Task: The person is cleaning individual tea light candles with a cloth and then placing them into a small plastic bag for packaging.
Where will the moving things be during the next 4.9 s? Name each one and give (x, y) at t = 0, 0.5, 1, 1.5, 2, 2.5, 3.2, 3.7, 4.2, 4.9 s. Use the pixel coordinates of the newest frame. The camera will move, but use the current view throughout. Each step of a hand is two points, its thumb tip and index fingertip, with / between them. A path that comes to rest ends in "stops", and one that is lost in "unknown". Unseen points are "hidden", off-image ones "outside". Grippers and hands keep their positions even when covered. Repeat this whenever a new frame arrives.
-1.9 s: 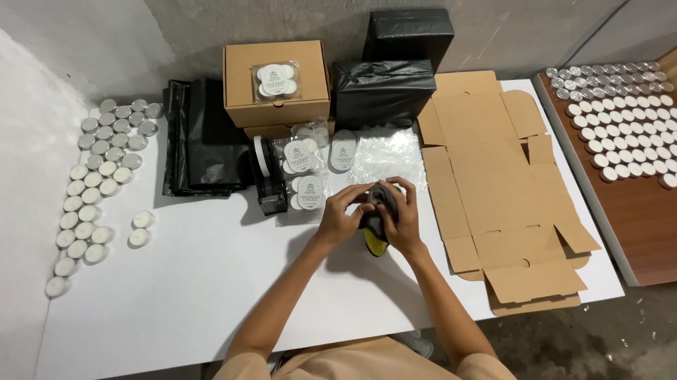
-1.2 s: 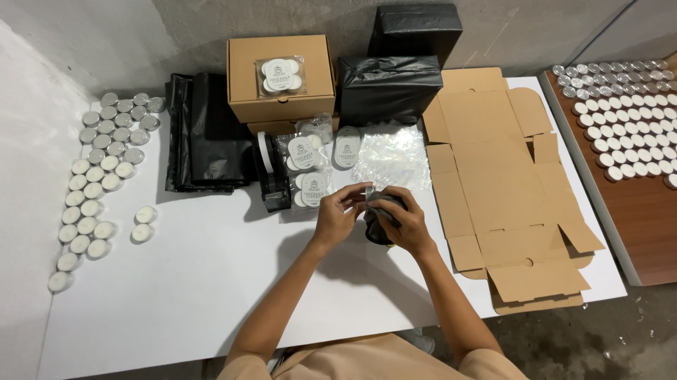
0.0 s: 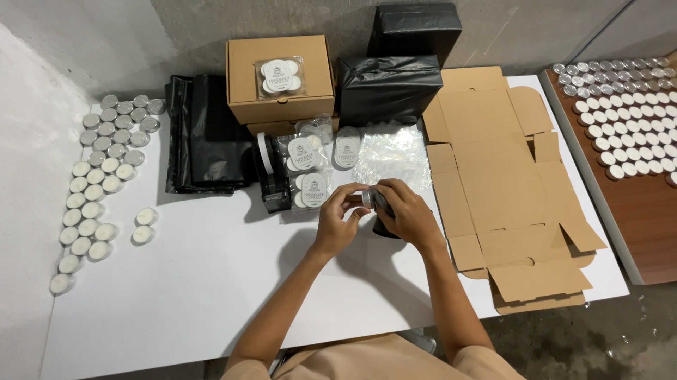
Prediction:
dark gray cloth: (384, 216) (389, 219) (387, 212) (388, 225) (385, 208) (403, 210) (380, 218) (386, 228) (379, 224) (381, 223)
right hand: (378, 204)/(375, 190) (379, 208)/(382, 200) (379, 203)/(376, 201) (375, 221)/(371, 205) (382, 189)/(379, 180) (400, 197)/(410, 181) (376, 202)/(370, 197) (377, 237)/(370, 233) (374, 209)/(371, 201) (371, 210)/(375, 198)

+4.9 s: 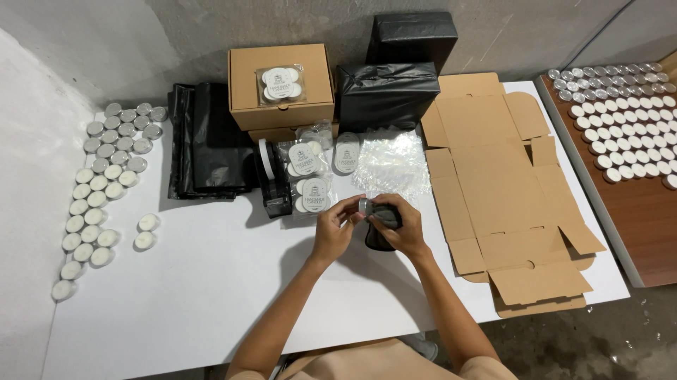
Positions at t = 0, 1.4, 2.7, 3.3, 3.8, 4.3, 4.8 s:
dark gray cloth: (381, 227) (381, 223) (379, 228) (374, 227) (378, 235) (379, 224) (417, 207)
white tea light candle in metal cup: (364, 207) (363, 210) (358, 208) (361, 213) (361, 209) (361, 212) (362, 221)
left hand: (364, 212)/(364, 195) (363, 220)/(361, 202) (358, 213)/(356, 198) (361, 219)/(359, 203) (364, 215)/(359, 198) (365, 221)/(363, 204) (362, 228)/(364, 212)
right hand: (370, 213)/(374, 202) (365, 222)/(360, 217) (363, 228)/(362, 226) (365, 218)/(364, 211) (373, 228)/(368, 212) (372, 216)/(366, 210) (409, 205)/(403, 199)

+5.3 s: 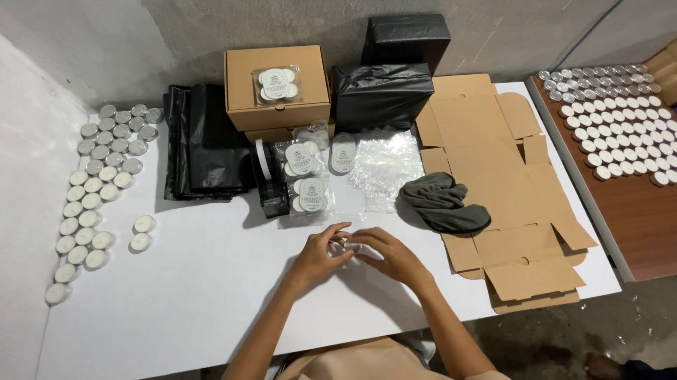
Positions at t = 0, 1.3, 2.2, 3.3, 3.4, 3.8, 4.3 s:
white tea light candle in metal cup: (346, 241) (365, 242) (366, 256) (367, 259) (368, 258) (358, 259) (362, 251)
left hand: (355, 254)/(351, 225) (346, 261)/(346, 260) (352, 252)/(350, 250) (346, 256)/(348, 250) (342, 260)/(343, 254) (345, 254)/(344, 250) (351, 251)/(351, 249)
right hand: (358, 256)/(351, 242) (368, 248)/(367, 240) (368, 262)/(365, 252) (368, 266)/(365, 257) (370, 265)/(367, 257) (362, 264)/(357, 256) (364, 256)/(360, 252)

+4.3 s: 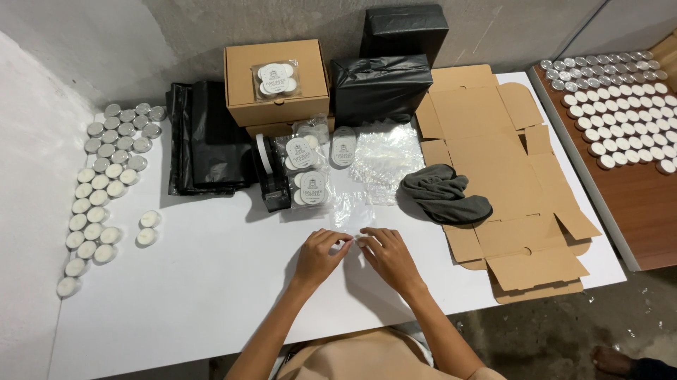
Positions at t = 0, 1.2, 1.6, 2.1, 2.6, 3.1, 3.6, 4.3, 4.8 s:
dark gray cloth: (444, 195) (444, 195) (444, 195) (444, 195) (444, 195) (444, 195) (444, 195) (418, 198) (385, 202)
white tea light candle in metal cup: (361, 241) (364, 229) (359, 218) (359, 215) (357, 211) (359, 209) (359, 209) (359, 209) hidden
white tea light candle in metal cup: (146, 236) (146, 236) (146, 236) (146, 236) (146, 236) (144, 237) (175, 230) (358, 186) (375, 173)
small clear plastic bag: (351, 216) (353, 227) (350, 226) (351, 226) (350, 230) stops
left hand: (351, 241)/(350, 239) (349, 259)/(350, 256) (347, 259)/(349, 257) (343, 264)/(346, 261) (321, 254)/(323, 253) (157, 243)/(140, 238) (186, 235)/(168, 225) (364, 197)/(359, 179) (378, 182)/(376, 164)
right hand: (364, 246)/(359, 242) (354, 255)/(367, 225) (357, 255)/(366, 228) (350, 249)/(356, 223) (351, 240)/(355, 211) (350, 239)/(360, 209) (385, 219)/(383, 200) (427, 179)/(431, 175) (384, 173)/(387, 164)

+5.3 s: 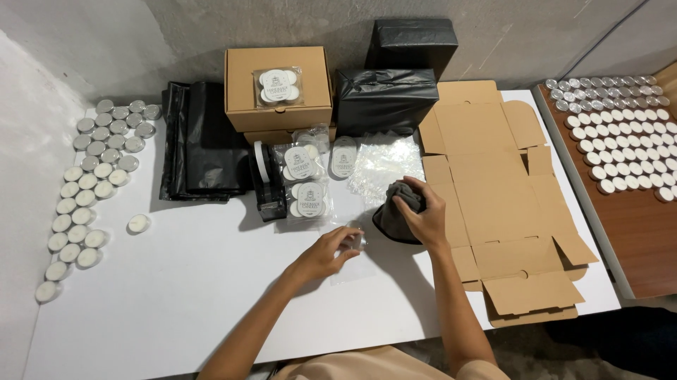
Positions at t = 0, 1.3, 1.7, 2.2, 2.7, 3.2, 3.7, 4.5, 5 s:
dark gray cloth: (400, 214) (377, 218) (375, 219) (375, 219) (375, 220) (377, 220) (377, 219) (375, 217) (380, 213)
white tea light candle in metal cup: (358, 242) (356, 200) (356, 202) (356, 198) (358, 205) (362, 202) (356, 197) (356, 199) (359, 204)
left hand: (360, 252)/(360, 233) (361, 210)/(358, 191) (360, 210)/(359, 191) (357, 203)/(353, 188) (362, 214)/(360, 201) (362, 208)/(361, 189) (357, 204)/(357, 185) (357, 207)/(356, 189) (359, 212)/(362, 193)
right hand: (396, 195)/(404, 177) (367, 196)/(358, 187) (368, 198)/(360, 192) (356, 208)/(357, 207) (365, 196)/(362, 194) (371, 205)/(369, 180) (367, 209)/(371, 198) (362, 208)/(361, 209) (365, 209)/(359, 209)

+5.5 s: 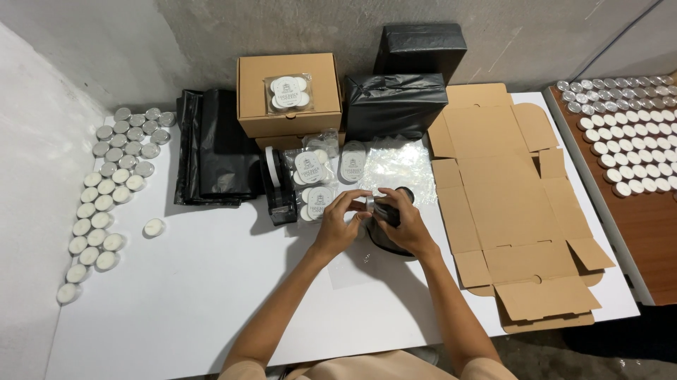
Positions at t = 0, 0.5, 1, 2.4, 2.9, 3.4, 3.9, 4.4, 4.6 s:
right hand: (379, 218)/(378, 190) (379, 202)/(377, 199) (370, 218)/(368, 219) (381, 209)/(380, 198) (378, 209)/(377, 201) (372, 208)/(377, 197) (380, 197)/(372, 197) (373, 212)/(371, 212) (375, 213)/(374, 211)

